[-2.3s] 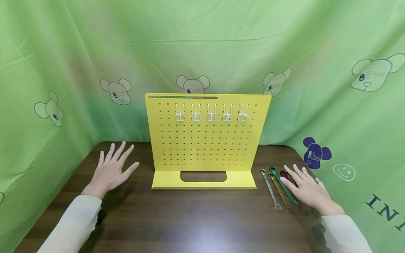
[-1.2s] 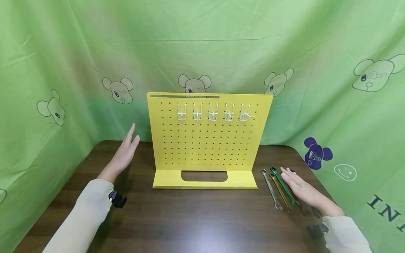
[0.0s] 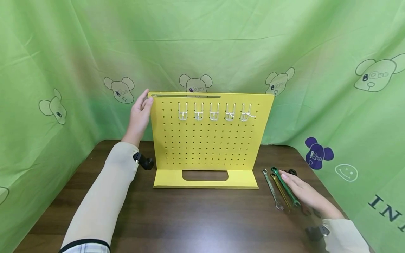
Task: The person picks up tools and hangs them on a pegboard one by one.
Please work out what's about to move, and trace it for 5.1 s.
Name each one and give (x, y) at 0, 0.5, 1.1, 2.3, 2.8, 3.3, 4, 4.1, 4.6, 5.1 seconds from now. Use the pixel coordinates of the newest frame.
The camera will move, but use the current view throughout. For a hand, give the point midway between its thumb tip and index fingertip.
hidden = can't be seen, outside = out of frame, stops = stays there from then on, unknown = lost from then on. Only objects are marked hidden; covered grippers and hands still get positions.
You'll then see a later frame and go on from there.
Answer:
silver wrench: (273, 189) (273, 189) (273, 189) (273, 189) (272, 188) (275, 188) (277, 185) (277, 183) (268, 173) (242, 164)
right hand: (292, 174) (290, 178) (288, 183) (282, 189) (283, 190) (283, 189) (287, 184) (286, 182) (275, 172) (251, 163)

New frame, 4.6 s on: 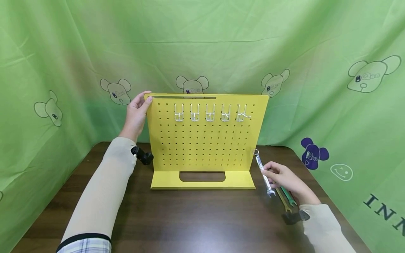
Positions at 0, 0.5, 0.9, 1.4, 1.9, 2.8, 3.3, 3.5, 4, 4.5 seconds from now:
silver wrench: (264, 173) (238, 164) (217, 157) (194, 144) (186, 138) (180, 136) (181, 134) stops
right hand: (271, 172) (248, 163) (227, 156) (204, 144) (196, 138) (191, 137) (192, 137) (195, 139) (208, 143) (227, 152)

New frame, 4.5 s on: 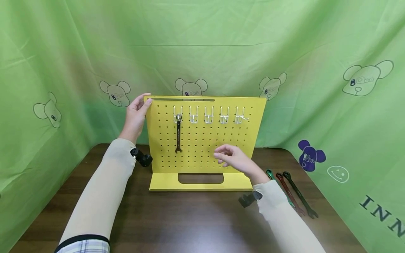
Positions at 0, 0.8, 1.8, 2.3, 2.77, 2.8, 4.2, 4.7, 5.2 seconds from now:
gold wrench: (277, 195) (277, 195) (277, 195) (276, 194) (276, 193) (276, 193) (272, 182) (248, 170) (221, 155)
right hand: (226, 154) (267, 175) (286, 190) (284, 192) (285, 192) (285, 192) (279, 178) (256, 167) (230, 154)

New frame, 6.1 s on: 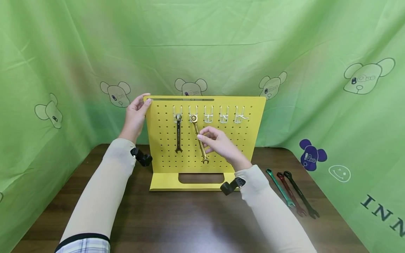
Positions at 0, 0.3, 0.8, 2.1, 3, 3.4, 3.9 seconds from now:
gold wrench: (200, 139) (199, 140) (196, 138) (192, 134) stops
right hand: (208, 137) (208, 137) (205, 136) (209, 139) (230, 155) (248, 163) (272, 175)

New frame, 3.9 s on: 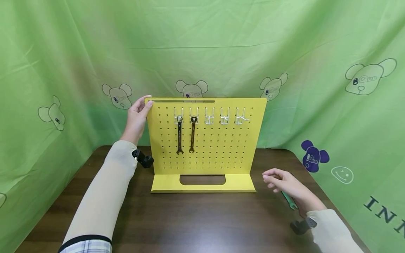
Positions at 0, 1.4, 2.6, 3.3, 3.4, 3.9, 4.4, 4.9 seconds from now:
green wrench: (282, 190) (282, 190) (282, 190) (283, 191) (283, 191) (283, 185) (277, 177) (257, 167)
right hand: (273, 176) (291, 187) (290, 189) (291, 189) (290, 189) (289, 183) (283, 173) (265, 165)

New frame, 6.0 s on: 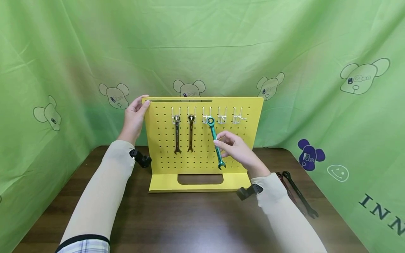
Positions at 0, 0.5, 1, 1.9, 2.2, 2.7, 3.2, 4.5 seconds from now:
green wrench: (216, 143) (212, 141) (210, 141) (207, 137) stops
right hand: (225, 142) (221, 139) (219, 139) (218, 136) (218, 137) (221, 141) (228, 146) (275, 168)

